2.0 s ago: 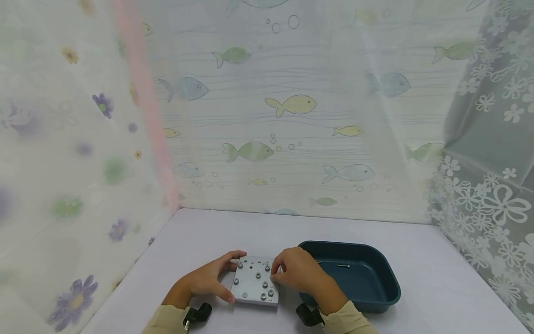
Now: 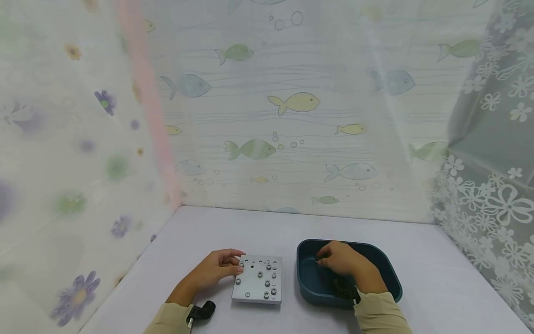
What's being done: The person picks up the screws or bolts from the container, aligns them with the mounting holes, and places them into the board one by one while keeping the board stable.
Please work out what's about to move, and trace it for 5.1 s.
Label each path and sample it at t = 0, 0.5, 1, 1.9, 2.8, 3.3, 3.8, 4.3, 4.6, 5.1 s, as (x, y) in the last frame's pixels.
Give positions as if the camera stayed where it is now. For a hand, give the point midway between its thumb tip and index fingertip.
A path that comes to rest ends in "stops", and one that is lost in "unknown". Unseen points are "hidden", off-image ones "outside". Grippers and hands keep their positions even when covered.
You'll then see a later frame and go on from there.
short silver screw: (319, 263) (322, 269) (324, 277) (321, 255) (283, 256) (280, 258) (276, 260) stops
right hand: (315, 261) (321, 270) (325, 276) (316, 255) (281, 257) (276, 261) (274, 260) stops

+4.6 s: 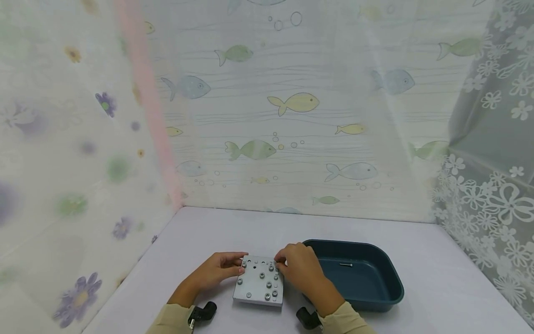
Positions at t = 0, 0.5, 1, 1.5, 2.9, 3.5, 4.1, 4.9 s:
long silver screw: (345, 264) (345, 264) (345, 264) hidden (346, 265) (341, 254) (327, 234) (282, 248)
right hand: (273, 264) (273, 264) (276, 258) (314, 247) (352, 267) (348, 260) (327, 232) (280, 245)

